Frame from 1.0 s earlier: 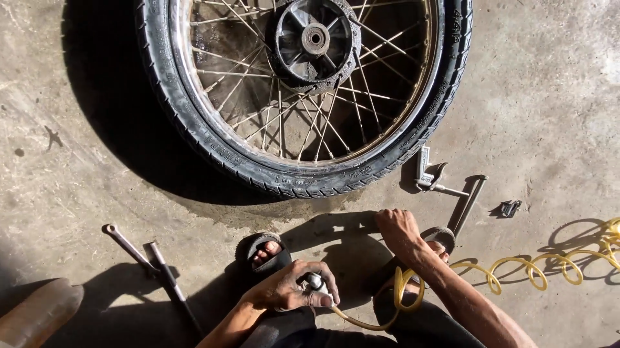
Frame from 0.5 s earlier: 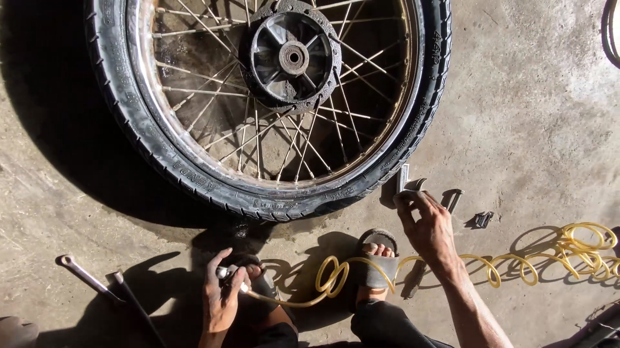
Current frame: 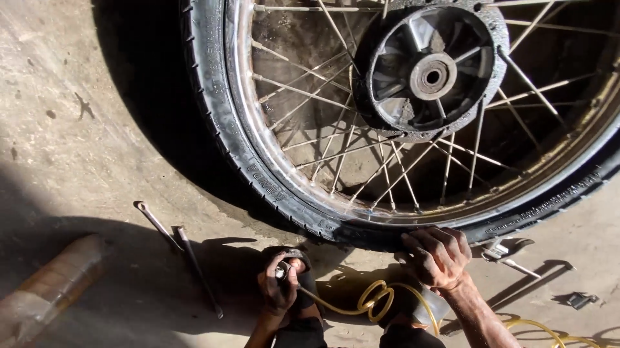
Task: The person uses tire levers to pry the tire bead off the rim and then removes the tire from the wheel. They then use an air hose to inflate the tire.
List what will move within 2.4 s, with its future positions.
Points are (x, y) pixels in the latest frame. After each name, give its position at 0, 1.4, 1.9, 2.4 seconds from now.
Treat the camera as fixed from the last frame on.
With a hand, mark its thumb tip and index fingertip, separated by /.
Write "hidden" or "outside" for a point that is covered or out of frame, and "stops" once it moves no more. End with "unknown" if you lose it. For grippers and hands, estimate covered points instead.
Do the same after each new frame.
spoked motorcycle wheel with black tire: (426, 77) (434, 75) (473, 105) (449, 96)
yellow coiled air hose with metal nozzle: (376, 302) hidden hidden (367, 278)
right hand: (397, 253)/(404, 239) (373, 251)/(367, 238) (374, 319)/(374, 291) (363, 289)/(359, 266)

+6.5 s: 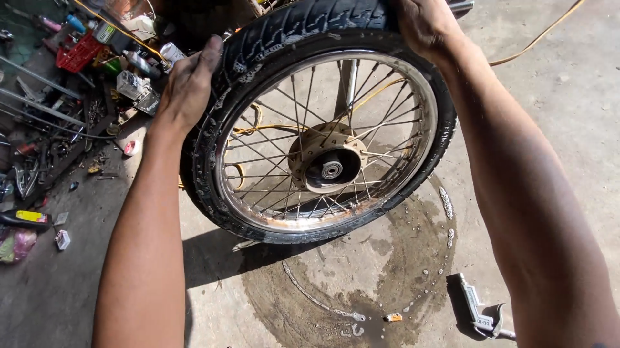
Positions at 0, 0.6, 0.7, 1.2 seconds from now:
left hand: (212, 43)/(206, 69) (235, 83)/(206, 41) (243, 76)/(216, 39) (269, 52)/(224, 34)
right hand: outside/(414, 13) (428, 231)/(429, 203) (419, 257)/(418, 230) (419, 298)/(421, 281)

